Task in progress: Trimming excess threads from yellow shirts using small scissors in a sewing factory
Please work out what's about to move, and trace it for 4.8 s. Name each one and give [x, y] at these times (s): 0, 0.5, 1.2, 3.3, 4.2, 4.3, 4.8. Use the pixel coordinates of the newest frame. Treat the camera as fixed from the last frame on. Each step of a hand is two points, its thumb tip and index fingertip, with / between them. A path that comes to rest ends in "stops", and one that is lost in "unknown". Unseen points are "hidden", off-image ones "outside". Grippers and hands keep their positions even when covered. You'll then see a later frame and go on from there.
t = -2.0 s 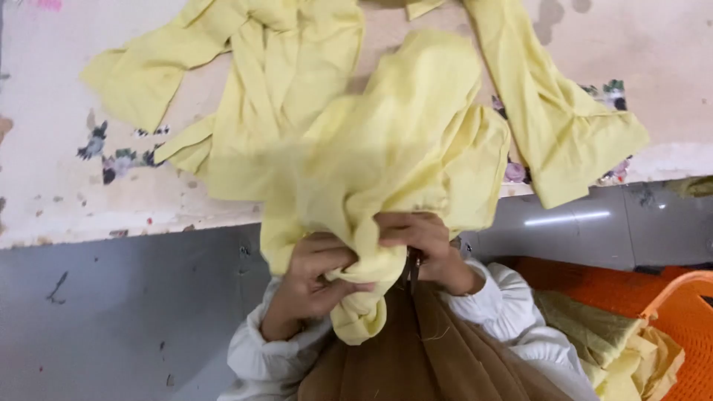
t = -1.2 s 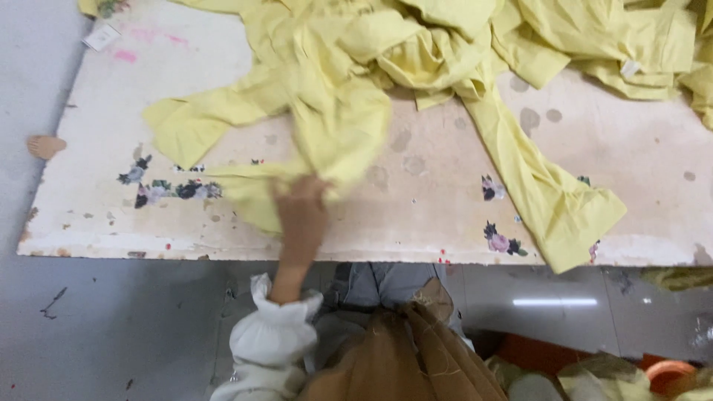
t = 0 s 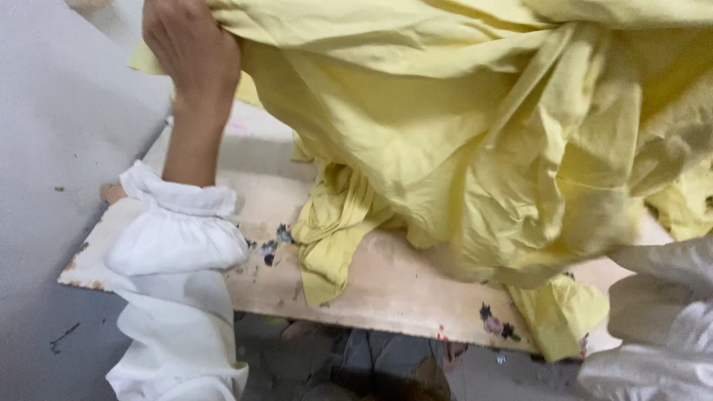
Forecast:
yellow shirt: [468, 123] [456, 122] [390, 200] [388, 259] [409, 211] [411, 209] [424, 178]
small thread scissors: hidden hidden [559, 202] hidden [543, 235] [550, 243] [466, 206]
left hand: [200, 30]/[210, 8] [291, 74]/[297, 40] [261, 203]/[273, 182] [208, 212]/[213, 202] [296, 226]/[299, 235] [290, 223]/[303, 220] [392, 187]/[365, 162]

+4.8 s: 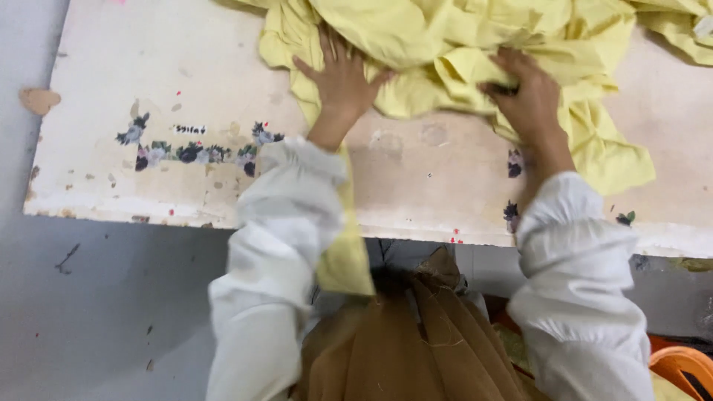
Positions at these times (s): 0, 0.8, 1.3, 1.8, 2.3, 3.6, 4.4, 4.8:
yellow shirt: [446, 50] [444, 51] [484, 132] [497, 163] [487, 178] [468, 173] [479, 109] [479, 109]
small thread scissors: [504, 89] [540, 78] [496, 283] [499, 301] [516, 307] [494, 324] outside outside
orange plastic basket: [674, 368] [674, 368] [674, 368] [674, 368] [674, 368] [674, 368] outside outside
left hand: [398, 70]/[359, 31] [366, 170]/[359, 137] [386, 266]/[391, 266] [457, 335]/[441, 279] [433, 297]/[435, 264] [452, 292]/[460, 277] [591, 392]/outside [568, 386]/[565, 386]
right hand: [480, 90]/[492, 59] [525, 59]/[526, 61] [471, 254]/[466, 262] [471, 276]/[471, 285] [486, 280]/[479, 289] [465, 298]/[469, 297] outside outside

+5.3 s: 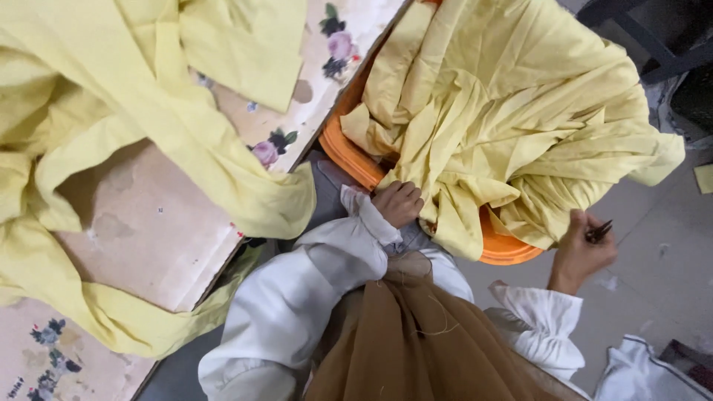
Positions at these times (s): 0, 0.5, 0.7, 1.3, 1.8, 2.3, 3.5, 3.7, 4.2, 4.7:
yellow shirt: [524, 123] [470, 102] [459, 112] stops
yellow shirt: [134, 89] [134, 89] [134, 89] [209, 135] [191, 137] [176, 168] [134, 168] [130, 162] [138, 166] [137, 173]
small thread scissors: [598, 233] [472, 154] [463, 162] [341, 220] [308, 248] [278, 295] [280, 333] [278, 347] [293, 377] [224, 339]
orange plastic basket: [490, 145] [395, 257] stops
left hand: [415, 196]/[412, 205] [401, 189]/[400, 139] [346, 232]/[346, 235] [226, 287]/[231, 251] [291, 344]/[296, 284] [214, 333]/[197, 314] [215, 369]/[225, 319] [182, 395]/[197, 329] [193, 377]/[217, 338] [197, 380]/[189, 339]
right hand: [580, 213]/[584, 216] [451, 142]/[450, 125] [429, 145]/[425, 147] [308, 222]/[322, 211] [260, 247]/[265, 230] [261, 306]/[265, 280] [257, 332]/[252, 308] [233, 340]/[235, 321] [260, 393]/[279, 353] [228, 348]/[221, 331]

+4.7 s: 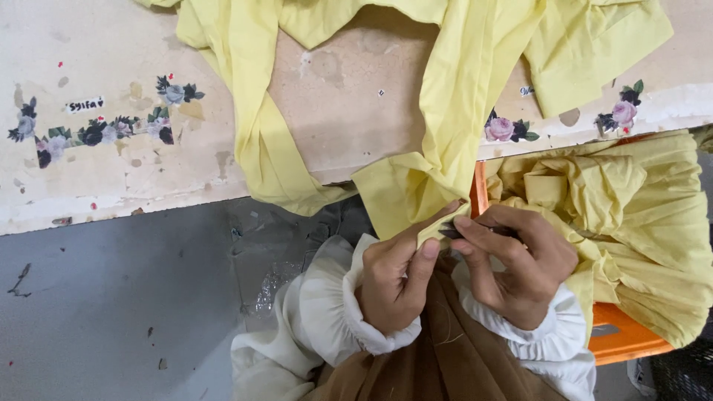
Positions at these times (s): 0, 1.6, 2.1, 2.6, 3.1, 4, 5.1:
yellow shirt: [462, 56] [467, 44] [465, 50] [465, 39] [470, 33] [478, 29] [483, 22]
small thread scissors: [462, 231] [505, 253] [492, 288] [510, 240] [582, 240] [630, 277] [615, 193]
left hand: [431, 241]/[446, 207] [433, 238]/[440, 238] [435, 226]/[438, 206] [435, 242]/[429, 204] [421, 211]/[422, 171] [446, 227]/[446, 192] [409, 184]/[430, 177]
right hand: [459, 239]/[466, 223] [462, 229]/[463, 216] [469, 249]/[462, 236] [476, 226]/[487, 220] [565, 192]/[574, 187] [583, 227]/[605, 214] [575, 175]/[581, 178]

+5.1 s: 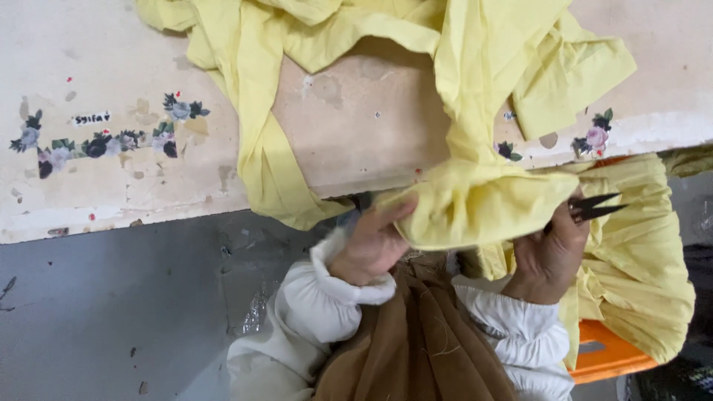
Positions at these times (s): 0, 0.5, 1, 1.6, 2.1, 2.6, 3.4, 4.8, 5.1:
yellow shirt: [468, 56] [475, 50] [472, 60] [430, 56] [436, 54] [445, 51] [446, 53] [430, 46] [431, 57]
small thread scissors: [590, 207] [571, 225] [551, 242] [535, 196] [538, 261] [553, 236] [543, 256] [532, 215] outside
left hand: [404, 198]/[423, 191] [425, 229]/[451, 229] [471, 232]/[448, 201] [473, 272]/[451, 271] [478, 233]/[471, 199] [476, 249]/[482, 243] [474, 268]/[472, 262] [385, 196]/[379, 208] [364, 315]/[394, 203]
right hand: [554, 191]/[560, 193] [561, 202]/[524, 172] [509, 228]/[512, 205] [504, 180]/[519, 157] [477, 237]/[489, 230] [573, 277]/[551, 208] [531, 261]/[532, 237] [474, 223]/[484, 221] [613, 218]/[583, 190]

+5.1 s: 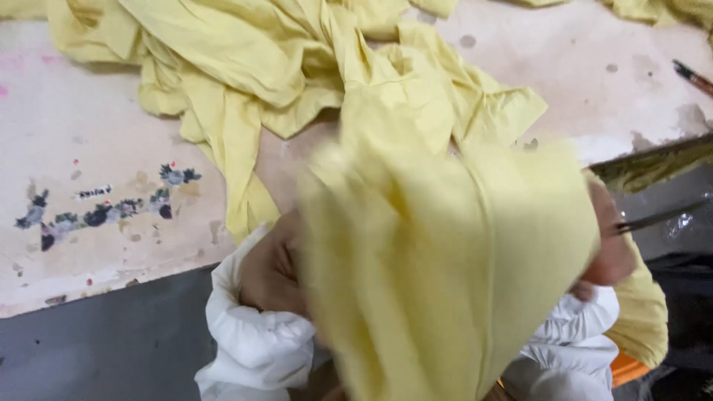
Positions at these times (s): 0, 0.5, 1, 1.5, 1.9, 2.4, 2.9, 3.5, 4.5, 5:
yellow shirt: [368, 111] [335, 70] [333, 79] [370, 74] [366, 77] [384, 94] [386, 112] [387, 112] [388, 125] [314, 89]
small thread scissors: [652, 219] [449, 147] [611, 134] [458, 209] [430, 254] [458, 254] [468, 279] [476, 281] [582, 240] hidden
left hand: [336, 307]/[350, 214] [359, 186]/[355, 113] [351, 234]/[383, 145] [403, 175]/[408, 166] [391, 192]/[389, 195] [405, 232]/[412, 232] [416, 248]/[394, 241] [433, 273]/[389, 250] [274, 251]/[229, 237] [343, 212]/[297, 160]
right hand: [530, 215]/[509, 198] [471, 123]/[418, 137] [475, 131]/[479, 111] [440, 199]/[424, 189] [414, 232]/[399, 235] [423, 243]/[429, 247] [427, 251]/[432, 256] [438, 245]/[443, 253] [549, 221]/[549, 230] [398, 237]/[401, 199]

